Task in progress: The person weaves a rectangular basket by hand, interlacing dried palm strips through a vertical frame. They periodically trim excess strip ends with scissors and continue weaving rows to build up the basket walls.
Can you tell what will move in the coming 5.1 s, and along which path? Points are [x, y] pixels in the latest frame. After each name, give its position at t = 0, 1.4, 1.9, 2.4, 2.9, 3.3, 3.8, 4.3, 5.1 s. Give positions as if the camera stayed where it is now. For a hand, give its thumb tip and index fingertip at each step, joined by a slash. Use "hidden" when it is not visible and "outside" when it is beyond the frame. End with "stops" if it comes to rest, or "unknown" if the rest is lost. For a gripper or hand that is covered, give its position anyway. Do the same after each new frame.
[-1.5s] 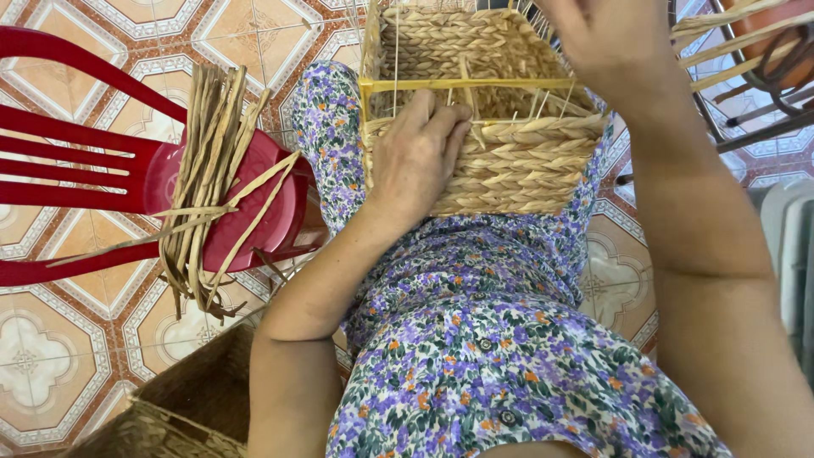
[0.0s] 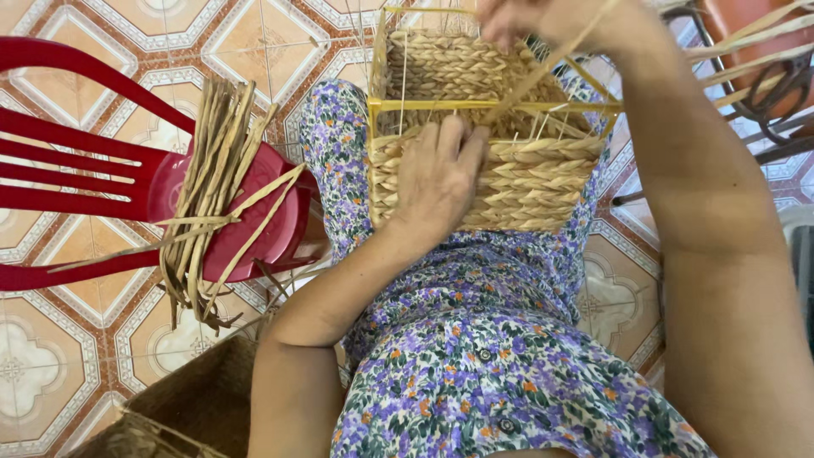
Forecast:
dried palm weaving strip: [541, 70] [492, 66] [487, 87] [486, 109] [490, 158] [487, 167] [591, 163] [542, 96] [505, 73]
left hand: [485, 150]/[483, 129] [467, 170]/[482, 141] [476, 170]/[483, 149] [477, 171]/[483, 152] [482, 169]/[490, 139] [474, 148]/[489, 122] [458, 155]/[486, 138] [472, 166]/[499, 130] [452, 147]/[463, 136]
right hand: [515, 39]/[484, 28] [498, 28]/[503, 39] [472, 86]/[468, 88] [476, 119]/[483, 121] [586, 57]/[579, 51] [493, 177]/[490, 173] [660, 164]/[662, 162] [525, 60]/[503, 61] [512, 80]/[515, 84]

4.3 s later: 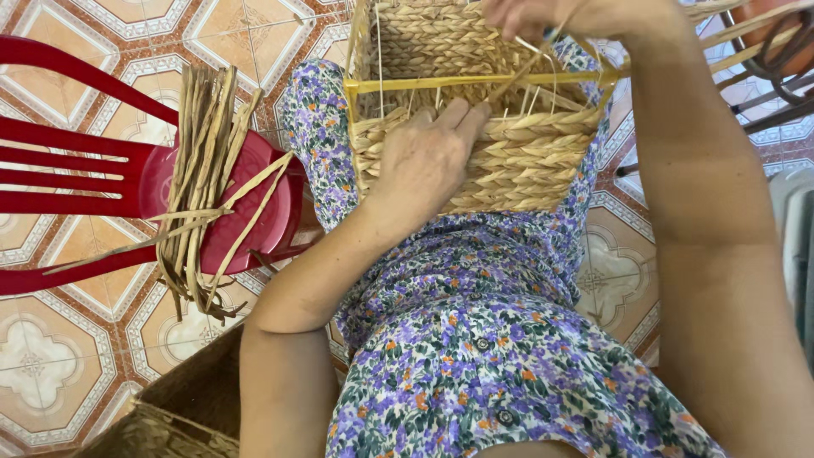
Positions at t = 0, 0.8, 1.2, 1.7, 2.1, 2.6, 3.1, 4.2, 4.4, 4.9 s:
dried palm weaving strip: [528, 66] [489, 43] [494, 56] [486, 65] [485, 83] [499, 93] [495, 101] [515, 82] [518, 80] [493, 68]
left hand: [455, 146]/[482, 106] [431, 127]/[441, 115] [459, 160]/[482, 121] [468, 150]/[485, 119] [466, 155]/[484, 128] [478, 113]/[471, 115] [479, 110]/[467, 112] [484, 132]/[484, 111] [485, 125]/[483, 109] [477, 120]/[470, 109]
right hand: [508, 27]/[484, 29] [497, 50]/[501, 55] [499, 24]/[492, 12] [490, 72]/[477, 68] [489, 95]/[476, 94] [506, 73]/[489, 60] [488, 142]/[491, 125] unknown

